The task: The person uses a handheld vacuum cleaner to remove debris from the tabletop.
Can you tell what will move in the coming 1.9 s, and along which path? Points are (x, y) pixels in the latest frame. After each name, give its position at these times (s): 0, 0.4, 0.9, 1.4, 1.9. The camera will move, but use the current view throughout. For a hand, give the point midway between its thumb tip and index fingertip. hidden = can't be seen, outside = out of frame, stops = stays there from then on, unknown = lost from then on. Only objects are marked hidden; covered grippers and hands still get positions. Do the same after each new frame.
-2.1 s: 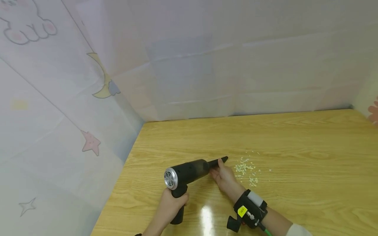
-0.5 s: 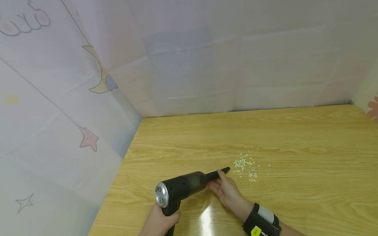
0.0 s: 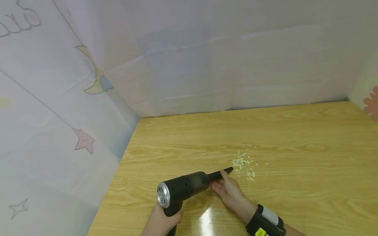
black handheld vacuum cleaner: (183, 187) (186, 187) (190, 189) (196, 188) (195, 193)
left hand: (186, 208) (188, 208) (192, 212) (197, 209) (196, 212)
right hand: (227, 172) (231, 173) (236, 176) (241, 176) (242, 180)

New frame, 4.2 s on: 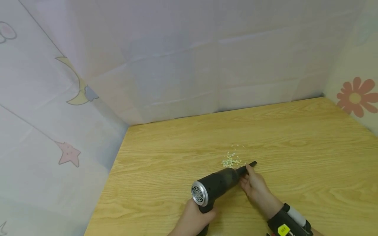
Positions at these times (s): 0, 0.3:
black handheld vacuum cleaner: (214, 184) (203, 192)
left hand: (219, 204) (208, 214)
right hand: (250, 167) (245, 174)

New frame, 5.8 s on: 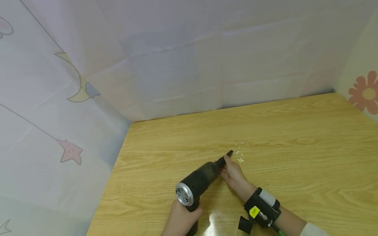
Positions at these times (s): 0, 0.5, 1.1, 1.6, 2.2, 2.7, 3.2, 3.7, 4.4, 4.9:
black handheld vacuum cleaner: (196, 183) (199, 183) (197, 185) (197, 190) (201, 182) (203, 177) (204, 174) (205, 170) (212, 169) (217, 164)
left hand: (204, 203) (207, 202) (205, 205) (204, 211) (208, 203) (211, 197) (212, 194) (214, 189) (220, 188) (224, 181)
right hand: (229, 158) (233, 158) (232, 161) (233, 165) (234, 159) (235, 155) (234, 151) (234, 148) (243, 149) (249, 147)

